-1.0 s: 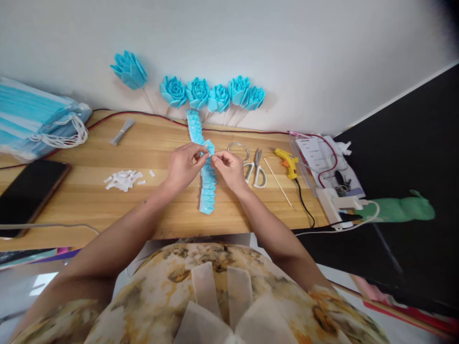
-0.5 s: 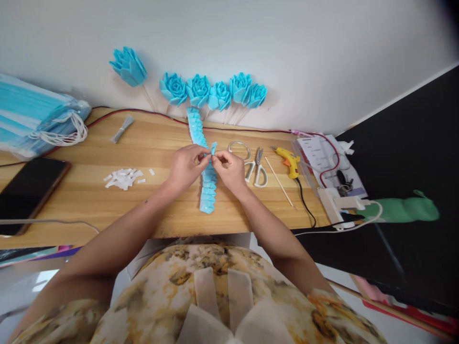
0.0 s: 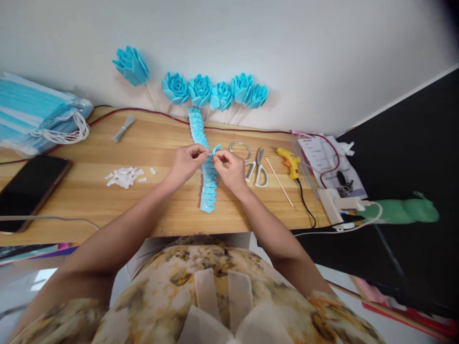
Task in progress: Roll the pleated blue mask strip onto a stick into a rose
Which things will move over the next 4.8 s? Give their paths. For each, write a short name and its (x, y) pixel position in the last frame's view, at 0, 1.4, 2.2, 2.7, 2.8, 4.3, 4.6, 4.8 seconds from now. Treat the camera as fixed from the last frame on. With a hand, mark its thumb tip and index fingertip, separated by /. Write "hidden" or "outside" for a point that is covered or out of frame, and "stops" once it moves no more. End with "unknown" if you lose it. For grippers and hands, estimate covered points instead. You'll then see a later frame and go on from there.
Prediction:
folded blue mask petal: (215, 150) (210, 148) (210, 148) (211, 149) (211, 150) (195, 134) (222, 153) (220, 150)
white tape backing piece: hidden hidden hidden hidden hidden (211, 153) (169, 166) (153, 171)
left hand: (209, 153)/(209, 156) (215, 154)/(204, 157) (209, 150)/(202, 156) (211, 153)/(207, 157) (212, 154)/(208, 158) (194, 138)/(190, 146) (218, 155)/(211, 164) (213, 154)/(210, 164)

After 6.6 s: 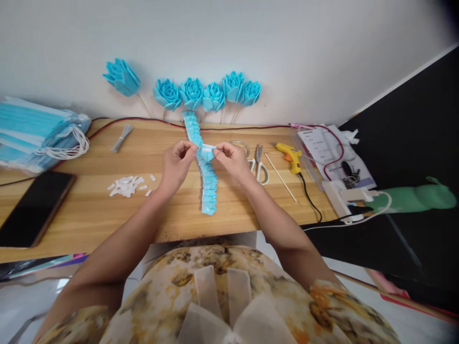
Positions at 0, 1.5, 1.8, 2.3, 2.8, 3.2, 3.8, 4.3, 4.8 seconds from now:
left hand: (198, 147)/(197, 153) (200, 151)/(199, 156) (198, 151)/(197, 155) (204, 155)/(203, 158) (205, 155)/(203, 158) (204, 155)/(202, 158) (202, 153)/(200, 157) (204, 155)/(202, 157) (199, 152)/(198, 155)
right hand: (213, 151)/(213, 155) (210, 151)/(209, 155) (215, 149)/(212, 150) (207, 155)/(205, 156) (209, 155)/(205, 158) (208, 155)/(204, 157) (217, 144)/(212, 142) (208, 155)/(205, 143) (208, 154)/(208, 157)

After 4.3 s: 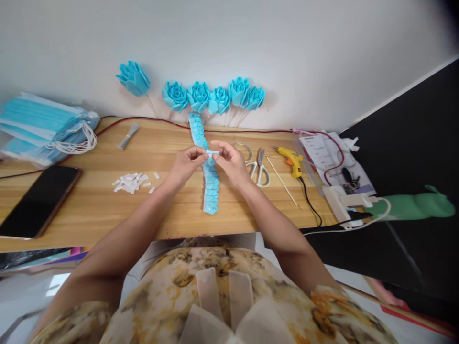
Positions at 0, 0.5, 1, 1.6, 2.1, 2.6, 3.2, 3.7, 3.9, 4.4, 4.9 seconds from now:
right hand: (212, 155)/(209, 143) (212, 154)/(211, 158) (213, 154)/(214, 158) (211, 157)/(207, 158) stops

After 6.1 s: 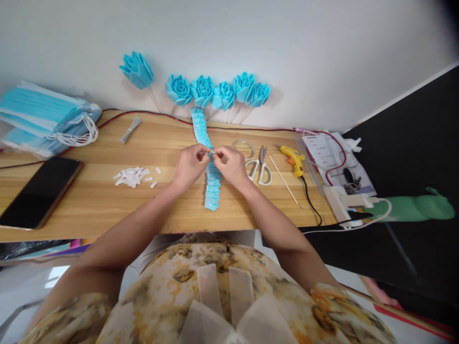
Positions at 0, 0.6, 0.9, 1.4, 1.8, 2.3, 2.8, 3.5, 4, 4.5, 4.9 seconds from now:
folded blue mask petal: (212, 154) (212, 154) (212, 153) (211, 152) (212, 152) (212, 153) (210, 151) (212, 153) (212, 153) (204, 142) (120, 144)
white tape backing piece: hidden hidden hidden hidden hidden hidden hidden hidden hidden (215, 147) (164, 162)
left hand: (205, 156)/(211, 155) (207, 153)/(212, 155) (209, 149)/(210, 153) (204, 146)/(207, 149) (209, 148)/(206, 151) (210, 151)/(207, 155) (207, 148)/(205, 149) (211, 152)/(210, 154) (212, 151)/(209, 153) (199, 139)/(194, 143) (116, 142)/(109, 155)
right hand: (213, 155)/(211, 158) (214, 154)/(211, 157) (215, 153)/(213, 155) (215, 153)/(213, 156) (217, 150)/(215, 154) (215, 152)/(214, 155) (218, 149)/(216, 153) (213, 153)/(210, 155) (214, 152)/(209, 155) (220, 148)/(215, 150) (169, 161)/(168, 168)

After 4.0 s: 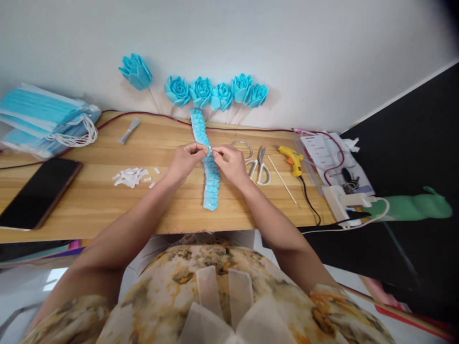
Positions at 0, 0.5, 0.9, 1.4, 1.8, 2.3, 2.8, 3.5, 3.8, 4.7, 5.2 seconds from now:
folded blue mask petal: (210, 153) (203, 142) (118, 144) (157, 162) (178, 160) (220, 187) (215, 215) (212, 211) stops
white tape backing piece: hidden (214, 147) (163, 163) (170, 179) stops
left hand: (211, 151)/(208, 153) (197, 139)/(193, 143) (114, 142)/(107, 155) (147, 159)/(144, 169) (172, 164)/(168, 171) (193, 196)/(196, 200) (204, 205)/(206, 207) (206, 206)/(206, 210) (205, 203)/(205, 208) stops
right hand: (213, 153)/(208, 155) (218, 148)/(213, 150) (168, 161)/(167, 168) (172, 160)/(166, 165) (183, 165)/(187, 167) (226, 190)/(226, 191) (221, 214)/(220, 217) (218, 211)/(217, 212) (219, 210)/(217, 213) (217, 209)/(213, 213) (216, 209)/(211, 212)

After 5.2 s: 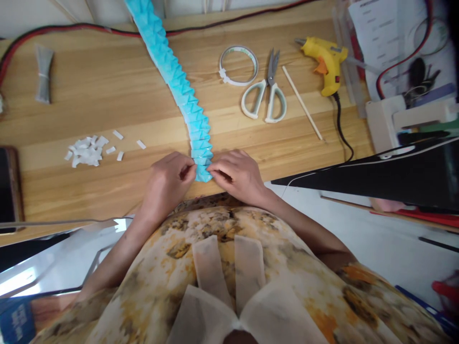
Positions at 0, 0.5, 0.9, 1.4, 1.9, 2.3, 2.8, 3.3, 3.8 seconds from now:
left hand: (192, 166)/(194, 173) (188, 166)/(191, 172) (183, 174)/(197, 170) (184, 172)/(196, 172) (183, 174)/(196, 173) (185, 173)/(196, 172) (178, 175)/(195, 176) (183, 178)/(196, 182) (180, 174)/(196, 169)
right hand: (211, 170)/(207, 173) (213, 173)/(206, 173) (220, 169)/(201, 170) (225, 165)/(204, 166) (217, 166)/(204, 168) (218, 166)/(204, 169) (220, 172)/(210, 179) stops

